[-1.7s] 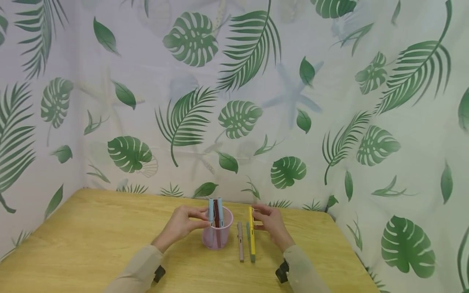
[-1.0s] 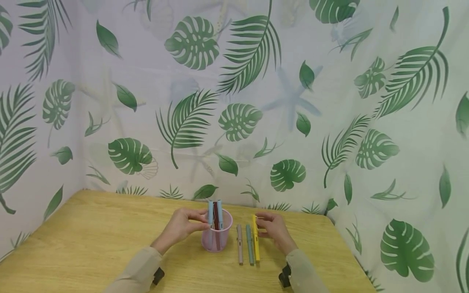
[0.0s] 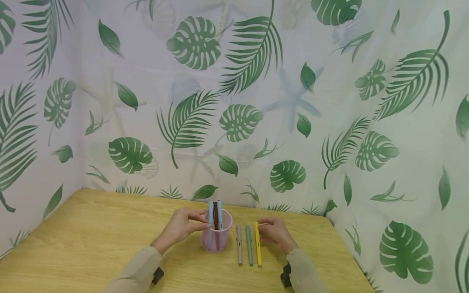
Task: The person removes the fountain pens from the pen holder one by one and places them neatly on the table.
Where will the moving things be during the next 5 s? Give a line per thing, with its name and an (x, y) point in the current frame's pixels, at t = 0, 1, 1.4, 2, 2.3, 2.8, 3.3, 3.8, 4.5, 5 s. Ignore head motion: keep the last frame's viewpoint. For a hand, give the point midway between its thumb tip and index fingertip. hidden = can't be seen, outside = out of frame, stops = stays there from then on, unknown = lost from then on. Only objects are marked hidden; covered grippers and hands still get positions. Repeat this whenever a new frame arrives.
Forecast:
right hand: (264, 218) (263, 221) (264, 222) (264, 221) (264, 217) (262, 215) (249, 211) (242, 209) (238, 204) (235, 200)

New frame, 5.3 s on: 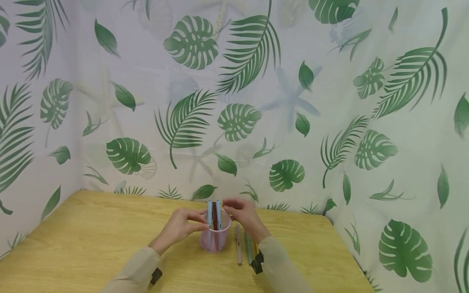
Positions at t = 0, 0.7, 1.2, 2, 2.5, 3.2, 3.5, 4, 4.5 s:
light blue fountain pen: (219, 221) (219, 221) (220, 221) (220, 221) (224, 217) (229, 211) (230, 212) (233, 209) (237, 205)
right hand: (232, 199) (227, 197) (228, 198) (229, 200) (233, 195) (241, 188) (242, 188) (248, 185) (253, 182)

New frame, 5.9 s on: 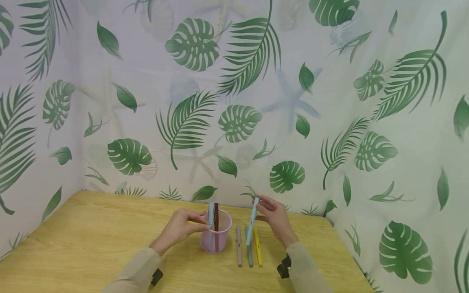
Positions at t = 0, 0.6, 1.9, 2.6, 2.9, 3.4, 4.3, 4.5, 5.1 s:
light blue fountain pen: (252, 221) (258, 229) (270, 243) stops
right hand: (261, 196) (264, 204) (270, 219) (270, 222) (270, 223) (270, 223) (275, 220) (273, 218) (265, 215)

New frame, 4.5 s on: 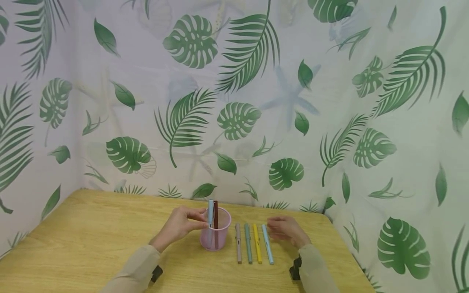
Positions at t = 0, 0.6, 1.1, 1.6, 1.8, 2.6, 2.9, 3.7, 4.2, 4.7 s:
right hand: (273, 215) (265, 213) (253, 210) (241, 206) (238, 203) (232, 199) (230, 198) (224, 198) (224, 199) (228, 200)

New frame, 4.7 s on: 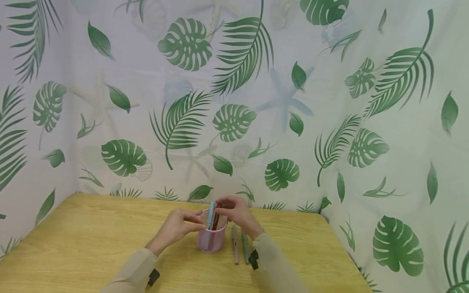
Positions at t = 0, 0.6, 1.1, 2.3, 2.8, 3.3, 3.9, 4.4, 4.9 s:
dark red fountain pen: (215, 224) (215, 224) (216, 224) (223, 211) (223, 211) (225, 209) (229, 207) (233, 203) (239, 211)
right hand: (224, 201) (226, 202) (227, 201) (239, 188) (239, 189) (240, 188) (244, 185) (249, 182) (251, 187)

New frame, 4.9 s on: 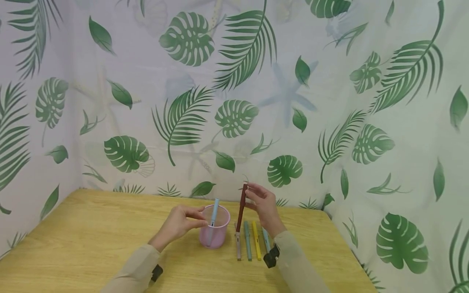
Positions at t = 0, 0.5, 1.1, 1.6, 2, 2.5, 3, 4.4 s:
dark red fountain pen: (242, 208) (247, 214) (254, 221) (260, 227) (267, 230) (275, 237) (276, 240) (276, 241)
right hand: (253, 184) (256, 188) (259, 195) (263, 200) (269, 204) (275, 211) (276, 216) (277, 218)

